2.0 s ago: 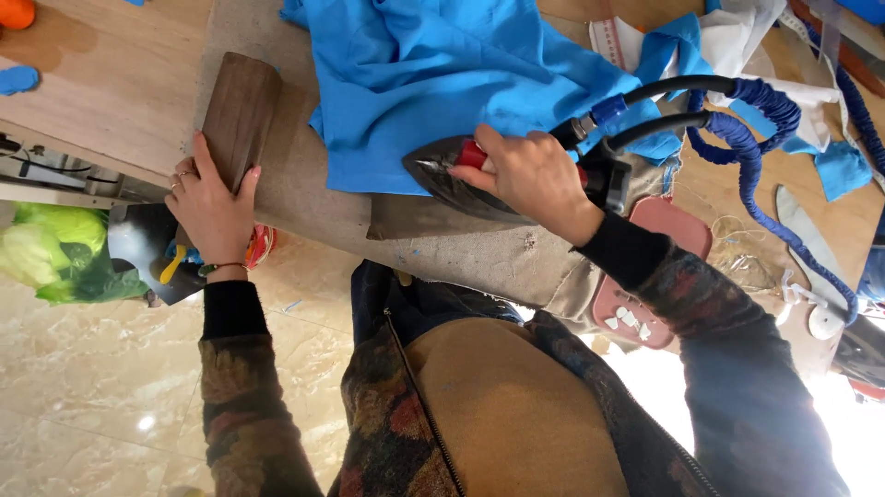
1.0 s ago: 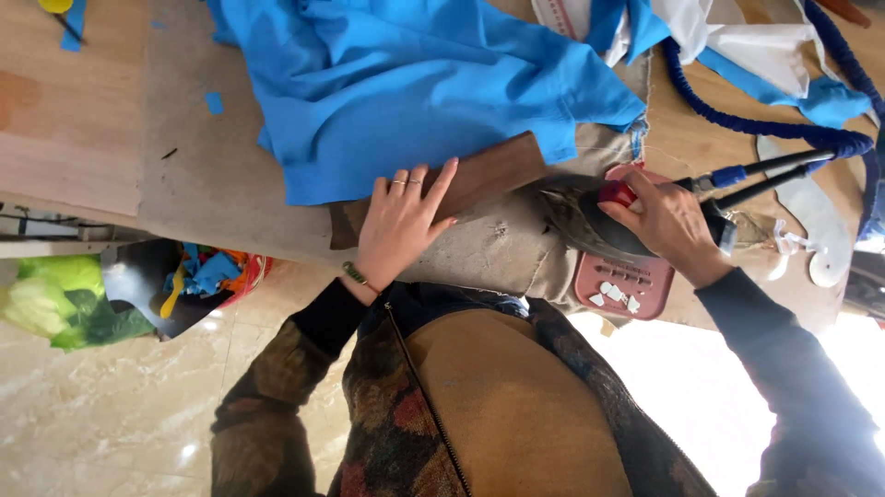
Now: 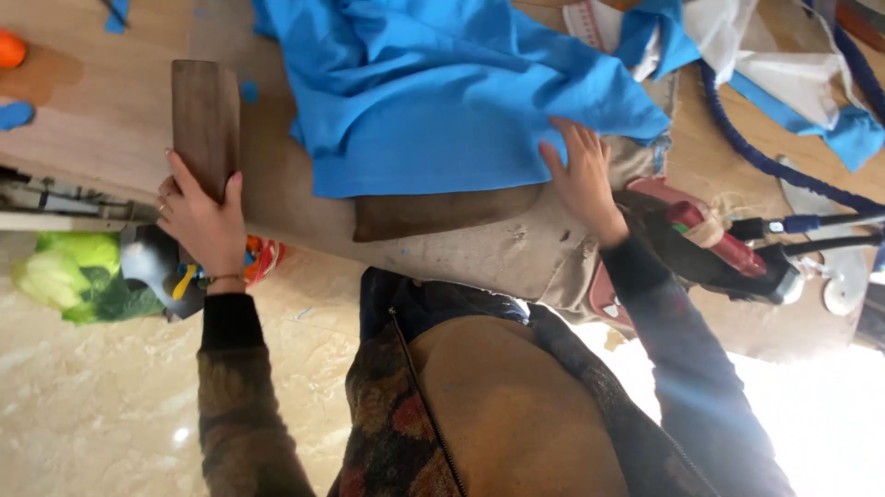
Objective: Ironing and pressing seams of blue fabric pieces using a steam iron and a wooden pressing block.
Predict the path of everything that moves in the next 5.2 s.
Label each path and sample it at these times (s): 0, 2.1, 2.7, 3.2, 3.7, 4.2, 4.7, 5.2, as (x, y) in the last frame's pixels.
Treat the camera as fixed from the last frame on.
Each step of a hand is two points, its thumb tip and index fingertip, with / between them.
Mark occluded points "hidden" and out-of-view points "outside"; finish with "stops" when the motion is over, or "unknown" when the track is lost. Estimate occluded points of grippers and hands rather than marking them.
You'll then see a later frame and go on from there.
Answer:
steam iron with red handle: (698, 246) (698, 246) (698, 246) (698, 246) (698, 246) (688, 238) (551, 194) (421, 142)
wooden pressing block: (206, 146) (210, 172) stops
blue fabric garment: (449, 97) outside (409, 119) (415, 125) (415, 126) (404, 129) (404, 129) (389, 126)
left hand: (241, 176)/(169, 154) (106, 15)/(60, 2) (458, 188)/(458, 180) (390, 135)/(384, 96) (391, 137)/(385, 99) (510, 236)/(513, 182) (399, 147)/(384, 111) (336, 106)/(344, 105)
right hand: (542, 146)/(550, 122) outside (568, 156)/(568, 136) (524, 142)/(530, 120) (539, 218)/(555, 216) (679, 240)/(692, 211) (545, 199)/(577, 167) (406, 117)/(444, 86)

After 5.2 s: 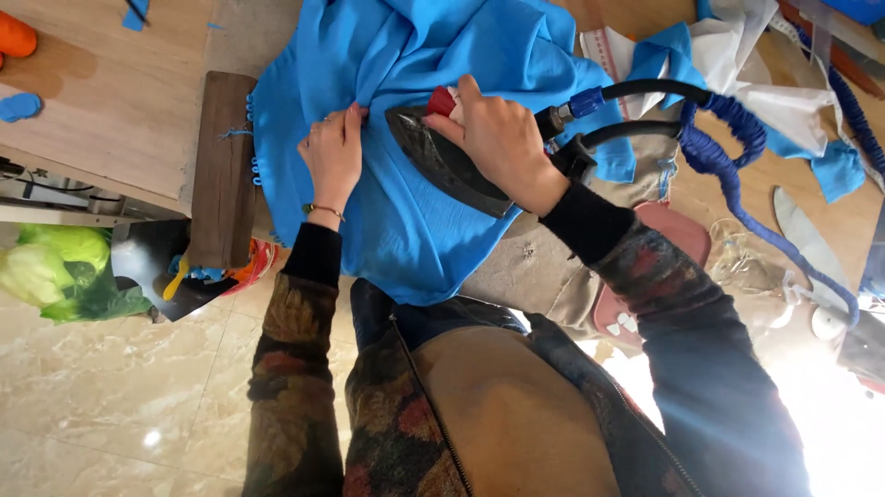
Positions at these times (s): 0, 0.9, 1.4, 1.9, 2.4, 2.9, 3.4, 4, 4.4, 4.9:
steam iron with red handle: (465, 152) (486, 155) (579, 208) (679, 250) (699, 252) stops
wooden pressing block: (224, 170) (224, 170) (227, 161) (175, 65) (479, 171) (450, 143) (167, 139) (180, 145) stops
blue fabric garment: (408, 131) (435, 118) (435, 118) (435, 118) (435, 118) (435, 118) (419, 133) (441, 130) (440, 144) (459, 155)
left hand: (354, 108)/(360, 108) (272, 98)/(273, 97) (265, 140)/(192, 119) (226, 99)/(141, 50) (493, 217)/(538, 167) (472, 186)/(503, 127) (218, 123)/(137, 81) (339, 155)/(309, 126) (373, 285)/(362, 296) (439, 174)/(434, 143)
right hand: (429, 123)/(467, 95) (451, 142)/(490, 107) (552, 201)/(581, 163) (663, 228)/(689, 223) (687, 226)/(718, 230) (597, 181)/(614, 151) (496, 116)/(507, 117) (544, 171)/(558, 144) (547, 263)/(549, 259) (543, 142)/(556, 138)

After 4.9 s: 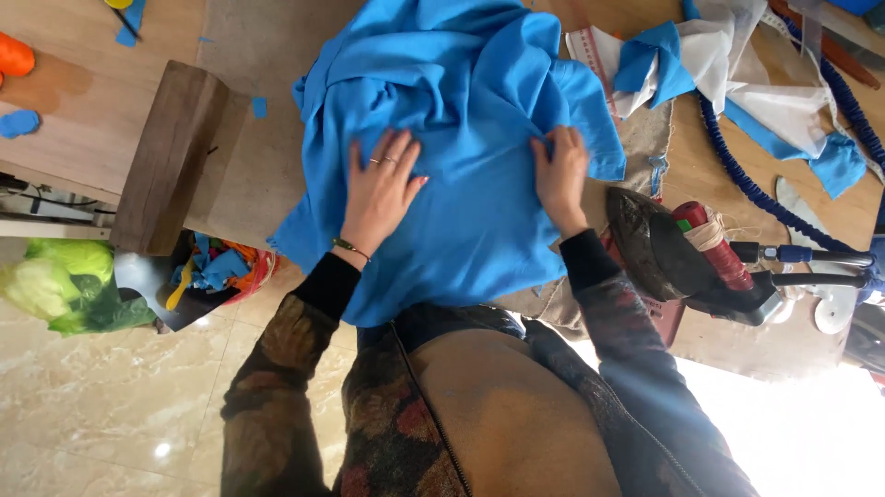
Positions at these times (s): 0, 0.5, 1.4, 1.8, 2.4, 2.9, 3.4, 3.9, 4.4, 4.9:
steam iron with red handle: (691, 254) (691, 254) (691, 254) (690, 254) (557, 222) (534, 223) (520, 212) (506, 204) (629, 243) (699, 255)
left hand: (427, 178)/(421, 148) (424, 168)/(418, 120) (494, 223)/(501, 179) (516, 203)/(523, 166) (466, 139)/(473, 103) (415, 108)/(400, 63) (408, 91)/(392, 61) (406, 92)/(392, 62) (391, 92)/(382, 63) (348, 190)/(310, 168)
right hand: (531, 143)/(544, 139) (495, 240)/(497, 199) (570, 249)/(580, 221) (689, 234)/(709, 238) (545, 220)/(572, 199) (514, 229)/(548, 197) (501, 210)/(540, 181) (485, 204)/(526, 173) (618, 232)/(641, 204) (697, 228)/(725, 229)

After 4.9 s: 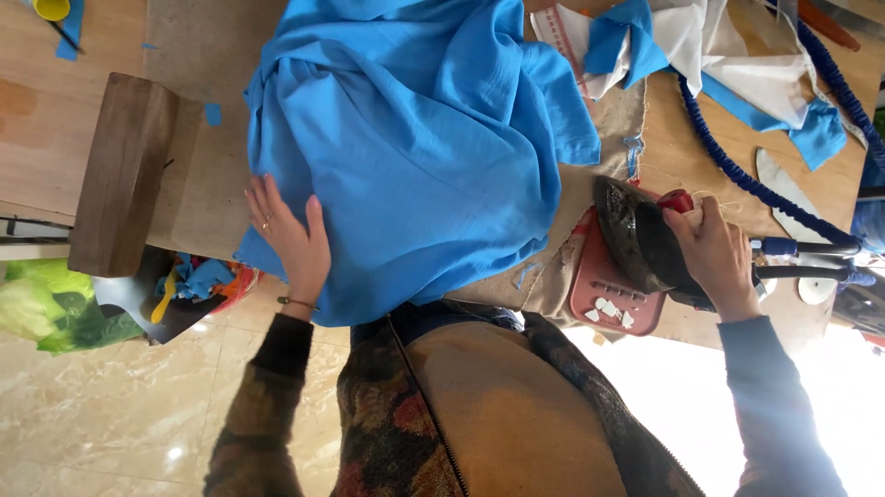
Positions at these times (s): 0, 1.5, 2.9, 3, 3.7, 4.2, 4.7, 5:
steam iron with red handle: (672, 240) (674, 245) (674, 245) (674, 245) (674, 245) (674, 245) (668, 245) (560, 216)
blue fabric garment: (408, 152) (415, 118) (414, 82) (415, 86) (421, 98) stops
left hand: (310, 196)/(268, 175) (298, 168)/(281, 166) (343, 170)/(322, 174) (355, 175)/(336, 182) (343, 185)/(320, 181) (400, 240)/(389, 195) (372, 245)/(352, 202) (359, 244)/(339, 205)
right hand: (670, 212)/(699, 211) (529, 134)/(546, 165) (525, 162)/(521, 139) (524, 160)/(523, 137) (552, 162)/(539, 134) (504, 222)/(508, 177) (655, 227)/(681, 196) (548, 210)/(569, 177)

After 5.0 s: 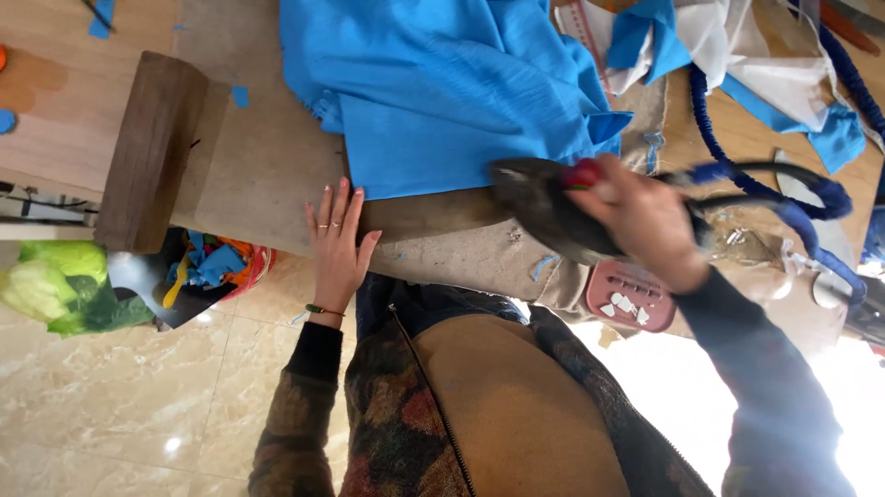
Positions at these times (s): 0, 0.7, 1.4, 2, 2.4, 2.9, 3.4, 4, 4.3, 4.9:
steam iron with red handle: (584, 204) (411, 189) (456, 190) (517, 193) (579, 202) (679, 237) (693, 240) (693, 240) (680, 231) (461, 194)
wooden pressing block: (152, 152) (152, 152) (228, 176) (321, 243) (325, 243) (433, 182) (472, 177) (340, 163) (296, 177) (235, 224)
blue fabric garment: (442, 94) (442, 94) (442, 94) (442, 94) (442, 94) (442, 94) (441, 74) (452, 82) stops
left hand: (380, 228)/(362, 189) (194, 150)/(147, 144) (261, 219)/(183, 199) (350, 271)/(288, 249) (349, 271)/(288, 248) (442, 219)/(414, 155) (466, 210)/(463, 148) (358, 207)/(292, 164) (316, 221)/(251, 189) (287, 251)/(208, 230)
right hand: (570, 199)/(593, 167) (371, 201)/(394, 167) (421, 205)/(454, 176) (493, 201)/(524, 178) (567, 198)/(596, 176) (677, 219)/(690, 209) (585, 162)/(590, 154) (636, 168)/(661, 144) (666, 230)/(677, 200) (431, 202)/(455, 163)

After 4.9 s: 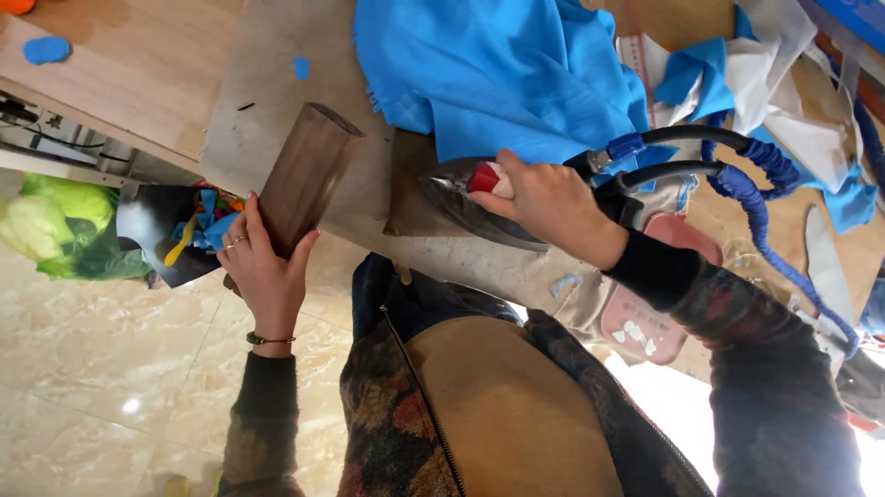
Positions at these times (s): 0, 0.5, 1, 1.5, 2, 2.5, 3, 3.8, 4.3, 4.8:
steam iron with red handle: (509, 202) (542, 214) (663, 272) (708, 274) (715, 280) (715, 280) (707, 270) (480, 205) (490, 215) (490, 218)
wooden pressing block: (293, 193) (307, 180) (492, 174) (522, 193) (302, 147) (296, 173) (296, 173) (296, 173) (296, 173) (276, 168)
blue fabric garment: (498, 83) (498, 83) (498, 83) (498, 83) (498, 83) (508, 103) (477, 123) (473, 103) (469, 110) (469, 110)
left hand: (322, 230)/(251, 195) (332, 223)/(260, 185) (477, 213)/(446, 148) (491, 218)/(486, 155) (312, 167)/(252, 142) (434, 132)/(422, 133) (268, 115)/(263, 121) (282, 70)/(270, 73) (273, 150)/(229, 126) (301, 186)/(226, 137)
right hand: (476, 204)/(505, 170) (520, 226)/(546, 199) (645, 265)/(667, 246) (698, 256)/(719, 256) (676, 219)/(703, 191) (665, 215)/(693, 185) (699, 259)/(712, 235) (437, 205)/(475, 179) (451, 216)/(485, 196) (451, 220)/(483, 196)

